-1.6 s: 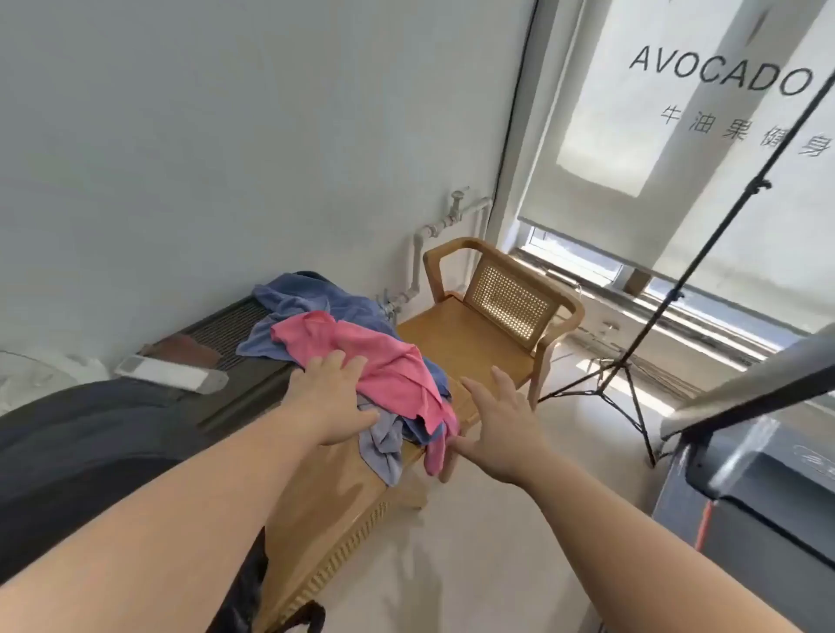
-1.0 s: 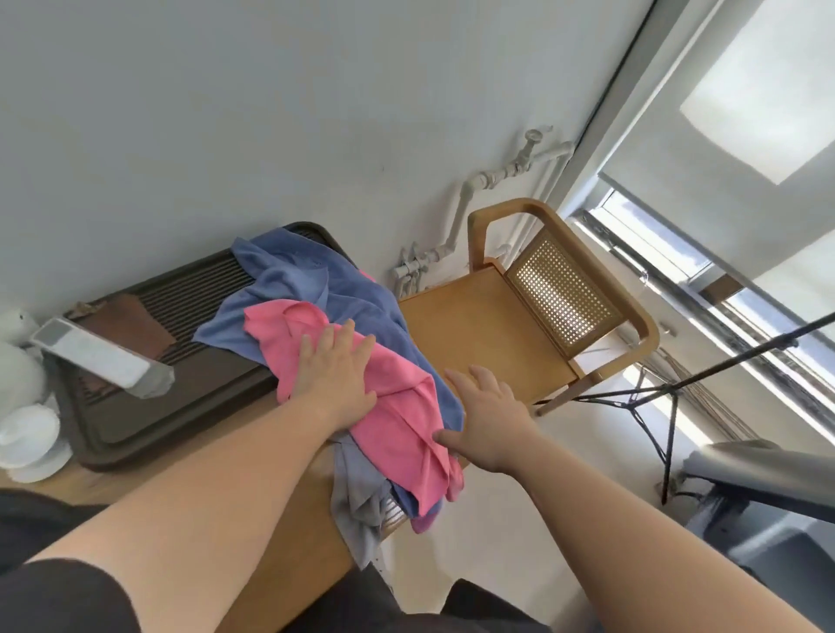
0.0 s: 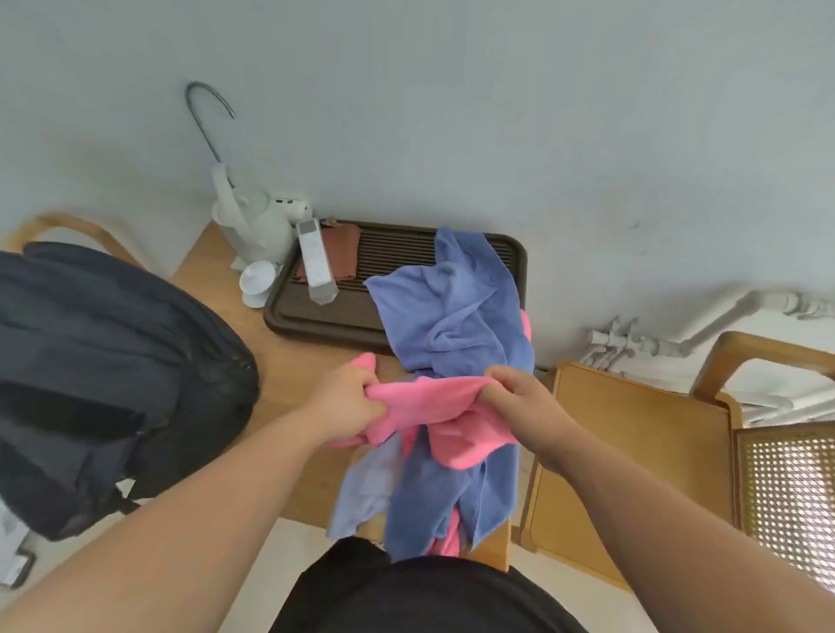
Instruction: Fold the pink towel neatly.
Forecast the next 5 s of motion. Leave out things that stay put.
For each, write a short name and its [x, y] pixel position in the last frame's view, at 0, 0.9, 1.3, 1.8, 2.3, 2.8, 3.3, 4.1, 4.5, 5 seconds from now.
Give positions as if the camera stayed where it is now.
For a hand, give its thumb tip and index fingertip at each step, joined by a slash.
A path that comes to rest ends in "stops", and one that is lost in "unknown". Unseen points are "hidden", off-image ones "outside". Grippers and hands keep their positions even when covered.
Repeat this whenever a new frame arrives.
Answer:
pink towel: [433, 410] [312, 450] [325, 444] [343, 442] [371, 204] [398, 406] [402, 441] [410, 435] [416, 443] [391, 442]
left hand: [376, 411]/[371, 410] [276, 440]/[263, 430] [294, 397]/[273, 395] [316, 403]/[297, 391] [256, 189]/[268, 182] [295, 442]/[306, 455] [297, 471]/[306, 482] [430, 506]/[424, 463] [419, 501]/[405, 451] [298, 418]/[289, 406]
right hand: [473, 388]/[492, 404] [370, 453]/[392, 452] [418, 479]/[454, 474] [455, 444]/[496, 431] [567, 191]/[576, 193] [522, 493]/[506, 486] [534, 572]/[511, 555] [523, 370]/[524, 386] [506, 368]/[536, 352] [385, 447]/[393, 419]

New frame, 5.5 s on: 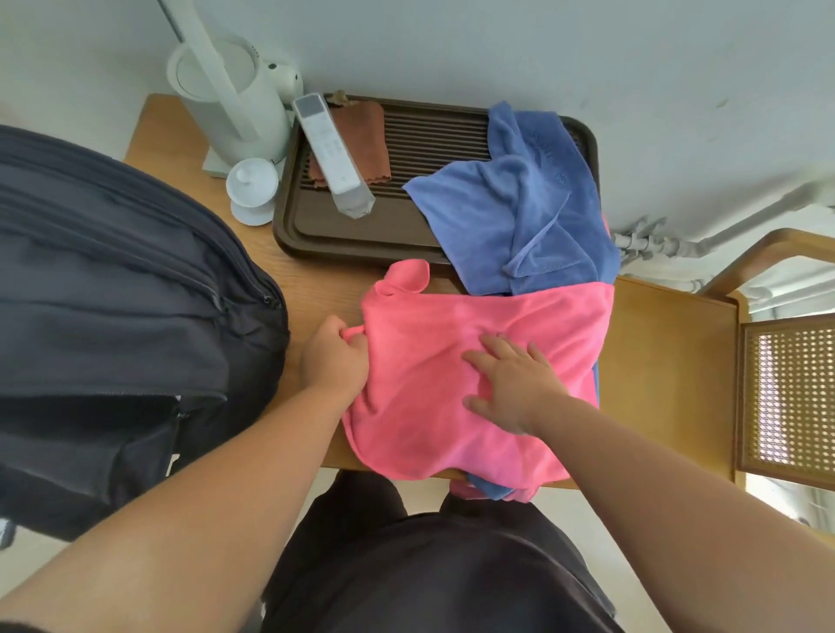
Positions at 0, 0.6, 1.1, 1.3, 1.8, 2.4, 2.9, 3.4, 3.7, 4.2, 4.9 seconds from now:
pink towel: [457, 378] [500, 440] [488, 431] [454, 438] [515, 432] [574, 398] [535, 403] [505, 392] [505, 388] [399, 386] [420, 371]
left hand: [350, 335]/[346, 348] [372, 389]/[353, 406] [336, 410]/[321, 423] [323, 414]/[302, 430] [424, 451]/[412, 448] [592, 482]/[578, 473] [425, 410]/[403, 407] [424, 406]/[417, 412] [413, 412]/[414, 419] [306, 399]/[304, 399] [482, 445]/[454, 393]
right hand: [462, 396]/[463, 349] [406, 345]/[375, 341] [442, 275]/[404, 257] [359, 230]/[317, 204] [477, 297]/[456, 284] [581, 347]/[578, 343] [478, 334]/[457, 318] [464, 302]/[455, 306] [483, 281]/[473, 290] [367, 332]/[344, 281] [529, 373]/[533, 354]

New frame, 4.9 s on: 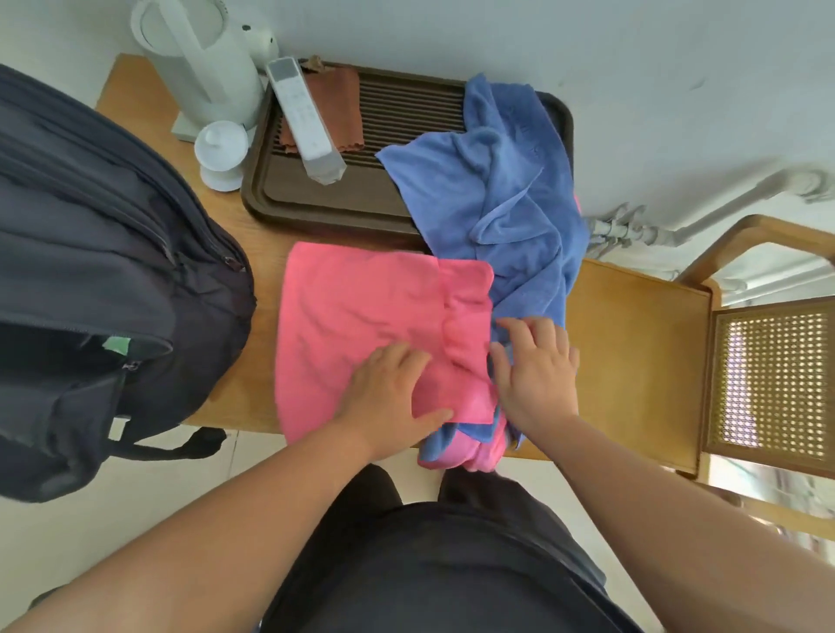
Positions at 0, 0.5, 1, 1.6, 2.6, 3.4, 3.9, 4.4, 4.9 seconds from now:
pink towel: [381, 333] [412, 349] [410, 365] [403, 372] [167, 410] [167, 410] [354, 361] [261, 332] [252, 323]
black backpack: [104, 287] [104, 287] [104, 287] [104, 287] [55, 217] [42, 180] [66, 223] stops
blue towel: [502, 215] [524, 237] [515, 237] [504, 227] stops
left hand: [444, 411]/[421, 363] [440, 397]/[443, 385] [441, 436]/[434, 416] [324, 397]/[304, 365] [102, 336]/[79, 305] [134, 317]/[125, 297] [314, 407]/[286, 419] [224, 371]/[206, 376] [283, 392]/[273, 371]
right hand: [494, 342]/[501, 326] [442, 427]/[492, 340] [525, 431]/[531, 356] [406, 386]/[399, 341] [108, 168]/[115, 195] [218, 259]/[262, 233] [303, 335]/[294, 306] [240, 290]/[247, 249] [340, 331]/[358, 311]

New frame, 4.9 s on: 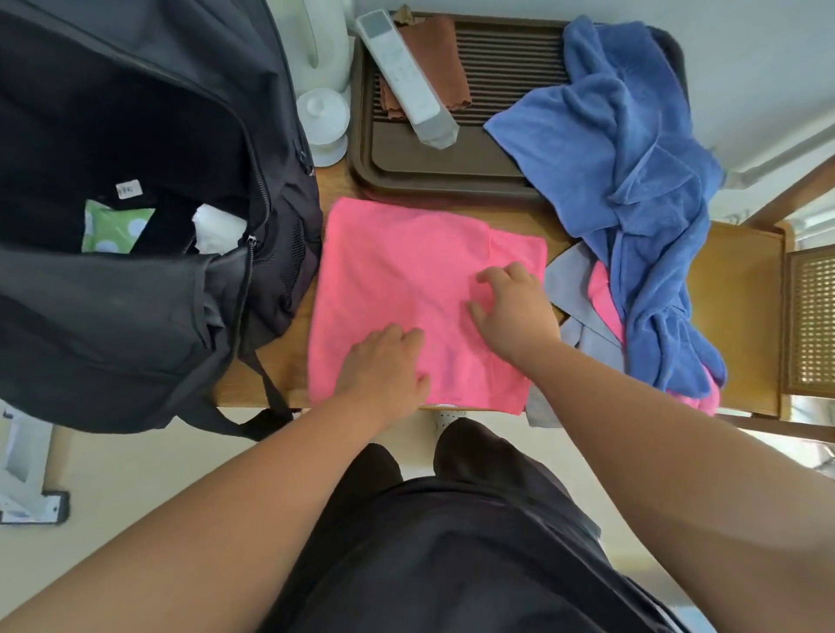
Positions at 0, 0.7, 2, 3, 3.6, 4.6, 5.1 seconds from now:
pink towel: [420, 300] [438, 311] [424, 319] [472, 332] [471, 328] [458, 302] [458, 305]
left hand: [429, 369]/[412, 349] [432, 393]/[427, 391] [460, 404]/[452, 382] [500, 411]/[489, 412] [437, 306]/[426, 274] [389, 231]/[387, 225] [380, 232]/[397, 222]
right hand: [470, 304]/[481, 281] [526, 375]/[516, 368] [452, 281]/[464, 265] [553, 279]/[546, 284] [536, 254]/[525, 255] [524, 240]/[515, 229] [527, 233]/[509, 225]

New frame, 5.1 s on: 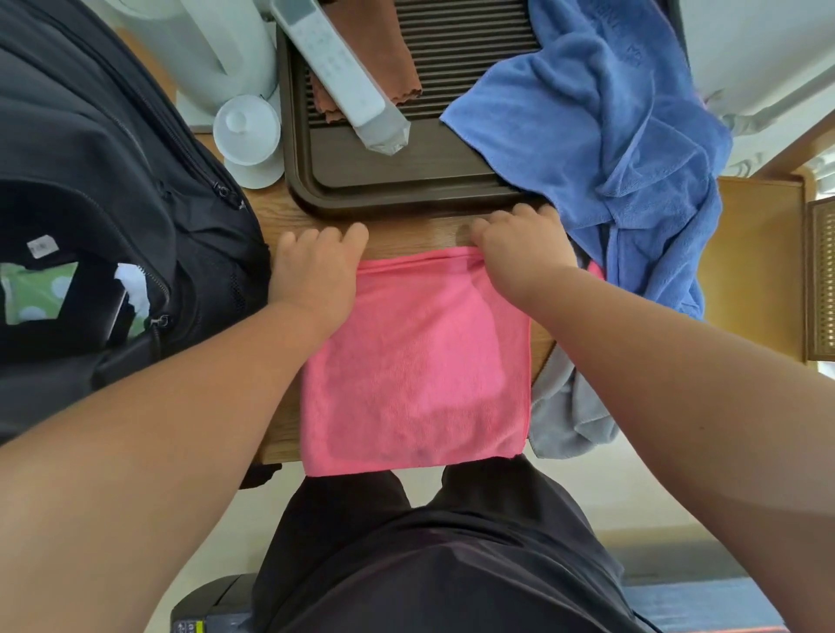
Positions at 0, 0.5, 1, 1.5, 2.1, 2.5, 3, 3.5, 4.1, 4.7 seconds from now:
pink towel: [417, 362] [418, 348] [417, 372] [412, 377] [415, 367] [419, 367] [417, 372] [466, 370] [502, 368] [483, 363]
left hand: [332, 261]/[351, 247] [308, 288]/[323, 295] [309, 417]/[324, 419] [347, 418]/[335, 395] [384, 387]/[346, 325] [338, 366]/[290, 334] [335, 370]/[326, 363] [426, 347]/[417, 318] [486, 349]/[489, 316] [509, 389]/[453, 302]
right hand: [502, 241]/[481, 232] [524, 279]/[513, 273] [547, 418]/[530, 401] [441, 415]/[464, 370] [439, 350]/[472, 288] [379, 380]/[410, 313] [380, 380]/[413, 314] [534, 328]/[519, 355] [520, 351]/[512, 345] [496, 354]/[490, 326]

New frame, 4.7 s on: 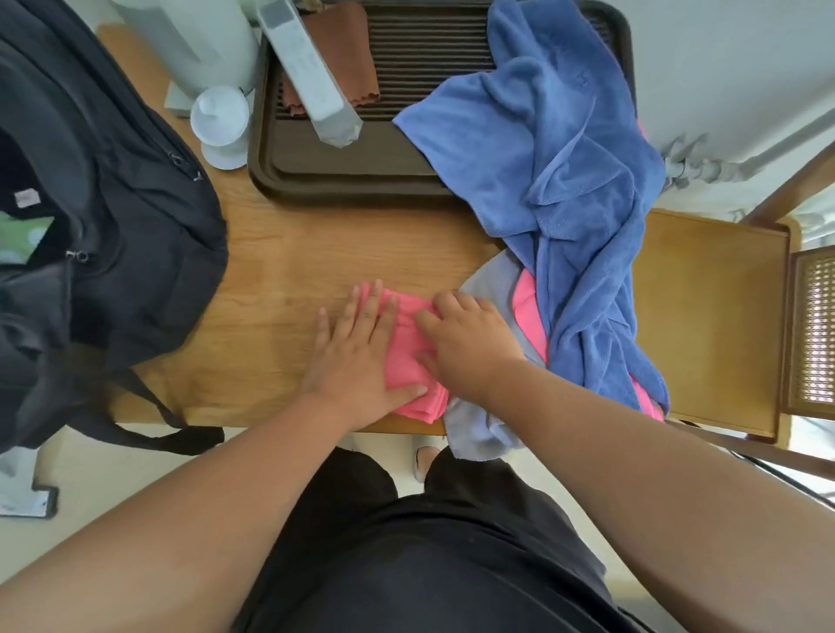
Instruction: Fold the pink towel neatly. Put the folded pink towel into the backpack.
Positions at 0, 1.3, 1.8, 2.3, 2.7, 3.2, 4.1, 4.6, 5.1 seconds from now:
pink towel: [407, 352] [374, 328] [365, 333] [372, 333] [372, 358] [237, 218] outside outside outside
black backpack: [85, 235] [85, 235] [85, 235] [85, 235] [85, 235] [85, 235] [51, 240] [72, 247] [145, 234]
left hand: [428, 380]/[386, 290] [344, 324]/[357, 277] [388, 372]/[358, 305] [370, 332]/[359, 279] [346, 371]/[341, 348] [192, 255]/[186, 217] outside outside outside
right hand: [420, 345]/[421, 319] [407, 331]/[404, 305] [375, 339]/[386, 305] [373, 337]/[380, 282] [386, 368]/[395, 336] [284, 123]/[300, 121] outside outside outside

